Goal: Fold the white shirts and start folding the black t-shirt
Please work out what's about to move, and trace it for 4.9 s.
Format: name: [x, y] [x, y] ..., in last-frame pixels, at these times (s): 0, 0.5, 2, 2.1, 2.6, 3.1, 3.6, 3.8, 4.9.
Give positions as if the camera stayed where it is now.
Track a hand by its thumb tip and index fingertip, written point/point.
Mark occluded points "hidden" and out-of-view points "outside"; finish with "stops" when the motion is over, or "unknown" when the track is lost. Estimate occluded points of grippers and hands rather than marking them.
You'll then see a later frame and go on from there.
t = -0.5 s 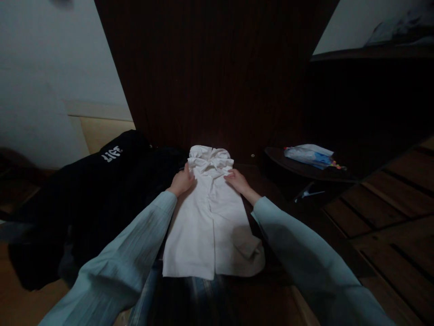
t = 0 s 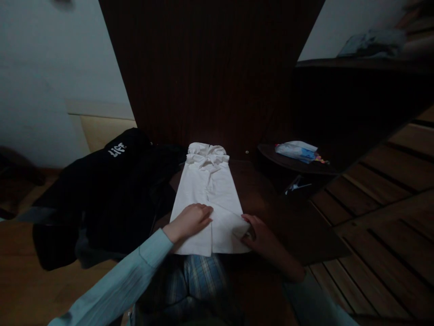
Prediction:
white shirt: [210, 201] [208, 200] [209, 191] [209, 191] [209, 195] [208, 199] stops
left hand: [212, 222]/[214, 218] [228, 231]/[231, 230] [209, 201]/[208, 190] [208, 202]/[209, 191] [202, 219]/[205, 212] [186, 196]/[189, 193] [182, 184]/[180, 184] stops
right hand: [241, 237]/[239, 218] [245, 233]/[244, 223] [220, 197]/[221, 187] [220, 199]/[221, 189] [207, 219]/[207, 220] [209, 209]/[204, 205] [231, 183]/[234, 183] [234, 183]/[234, 186] [234, 178]/[232, 178]

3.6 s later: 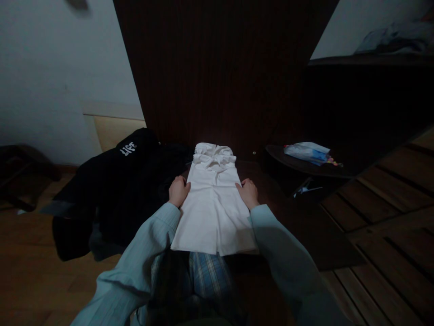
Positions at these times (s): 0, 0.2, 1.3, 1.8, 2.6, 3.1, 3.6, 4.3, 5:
left hand: [188, 183]/[186, 183] [187, 182]/[186, 184] [187, 182]/[186, 183] [186, 182]/[185, 183] [188, 183]/[186, 182] [187, 182]/[186, 183] [188, 182]/[187, 183] [186, 181]/[186, 183] [196, 208]/[200, 197]
right hand: [237, 183]/[241, 184] [240, 184]/[240, 187] [240, 179]/[238, 179] [239, 176]/[239, 177] [241, 201]/[245, 198] [250, 209]/[252, 214] [257, 249]/[256, 241] [228, 237]/[230, 237] [227, 243]/[223, 227]

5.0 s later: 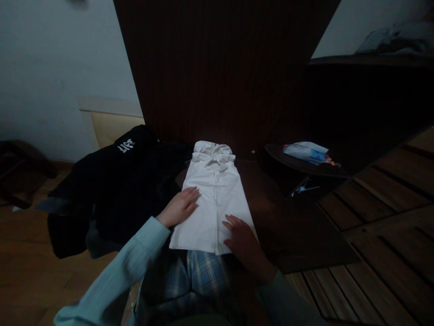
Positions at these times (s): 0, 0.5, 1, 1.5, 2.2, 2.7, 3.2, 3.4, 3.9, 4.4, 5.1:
white shirt: [214, 198] [215, 200] [216, 215] [218, 230] [214, 189] stops
left hand: [194, 205]/[199, 195] [169, 242]/[188, 231] [169, 259]/[189, 249] [174, 280]/[190, 280] [188, 185]/[187, 176] [191, 181]/[193, 178] [206, 184]/[206, 182] [206, 183]/[206, 182] [209, 185]/[208, 183] [211, 180]/[210, 180] [207, 178]/[206, 181]
right hand: [225, 240]/[222, 224] [262, 247]/[245, 229] [269, 259]/[250, 251] [286, 285]/[266, 280] [242, 191]/[244, 194] [242, 183]/[241, 180] [230, 184]/[231, 185] [231, 184]/[231, 185] [224, 184]/[224, 183] [219, 184]/[220, 181] [228, 180]/[228, 183]

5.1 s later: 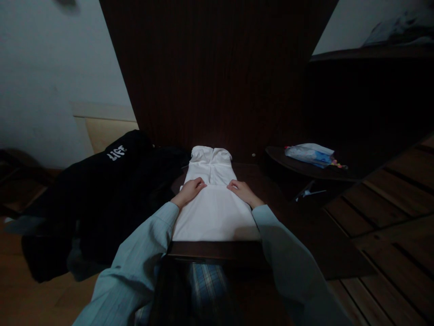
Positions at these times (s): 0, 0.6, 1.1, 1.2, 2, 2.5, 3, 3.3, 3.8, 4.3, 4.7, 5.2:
white shirt: [214, 197] [214, 197] [214, 195] [213, 195] [213, 195] [213, 196] [213, 195] [213, 196] [213, 196] [214, 206] [215, 211] [215, 210]
left hand: [205, 185]/[204, 188] [192, 188]/[189, 190] [192, 185]/[189, 187] [192, 185]/[189, 186] [179, 204]/[177, 211] [176, 202]/[175, 211] [178, 209]/[174, 217] [177, 214]/[174, 211] [175, 231]/[173, 216] [173, 243]/[178, 239] [173, 219]/[174, 212] [181, 199]/[182, 194]
right hand: [228, 187]/[228, 190] [237, 189]/[239, 193] [237, 189]/[239, 191] [236, 188]/[238, 189] [250, 214]/[252, 220] [250, 213]/[255, 224] [252, 220]/[256, 232] [250, 226]/[258, 237] [255, 238]/[257, 239] [262, 250]/[267, 257] [263, 215]/[264, 218] [248, 205]/[248, 204]

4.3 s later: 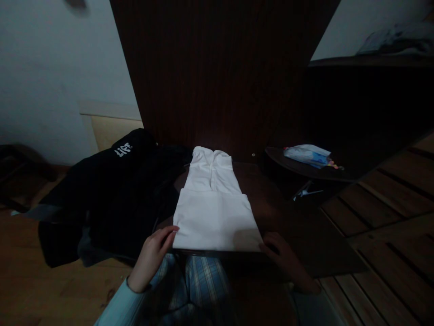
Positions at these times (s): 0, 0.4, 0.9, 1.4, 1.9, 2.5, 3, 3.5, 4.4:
left hand: [175, 234]/[180, 231] [176, 212]/[177, 206] [183, 195]/[184, 190] [183, 190]/[186, 188] [184, 189]/[185, 185] [174, 201]/[172, 198] [174, 241]/[174, 232] [173, 244]/[173, 231] [174, 251]/[189, 232]
right hand: [259, 243]/[263, 251] [261, 211]/[262, 214] [247, 202]/[246, 201] [249, 198]/[249, 197] [247, 197]/[244, 195] [258, 203]/[259, 204] [259, 241]/[260, 244] [262, 244]/[264, 237] [256, 257]/[249, 236]

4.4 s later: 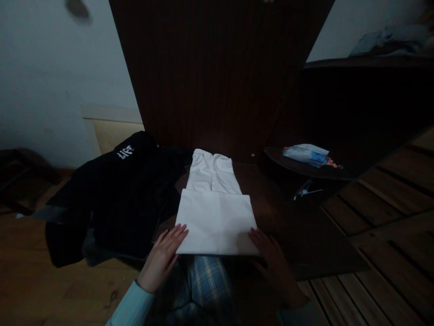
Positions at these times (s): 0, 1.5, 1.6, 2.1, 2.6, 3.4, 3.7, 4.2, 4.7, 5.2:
white shirt: [215, 203] [215, 209] [215, 208] [215, 209] [216, 218] [217, 218] [217, 217] [215, 217] [218, 218] [221, 219]
left hand: [176, 251]/[189, 231] [189, 191]/[185, 193] [188, 190]/[185, 193] [191, 193]/[192, 189] [197, 210]/[200, 200] [227, 224]/[234, 211] [231, 232]/[236, 219] [230, 232]/[233, 222] [231, 233]/[237, 218] [231, 233]/[234, 213]
right hand: [256, 256]/[249, 235] [244, 198]/[246, 200] [243, 197]/[245, 199] [240, 198]/[239, 194] [234, 209]/[228, 200] [227, 189]/[224, 191] [207, 168]/[206, 164] [204, 167]/[197, 164] [220, 161]/[216, 159] [232, 163]/[230, 164]

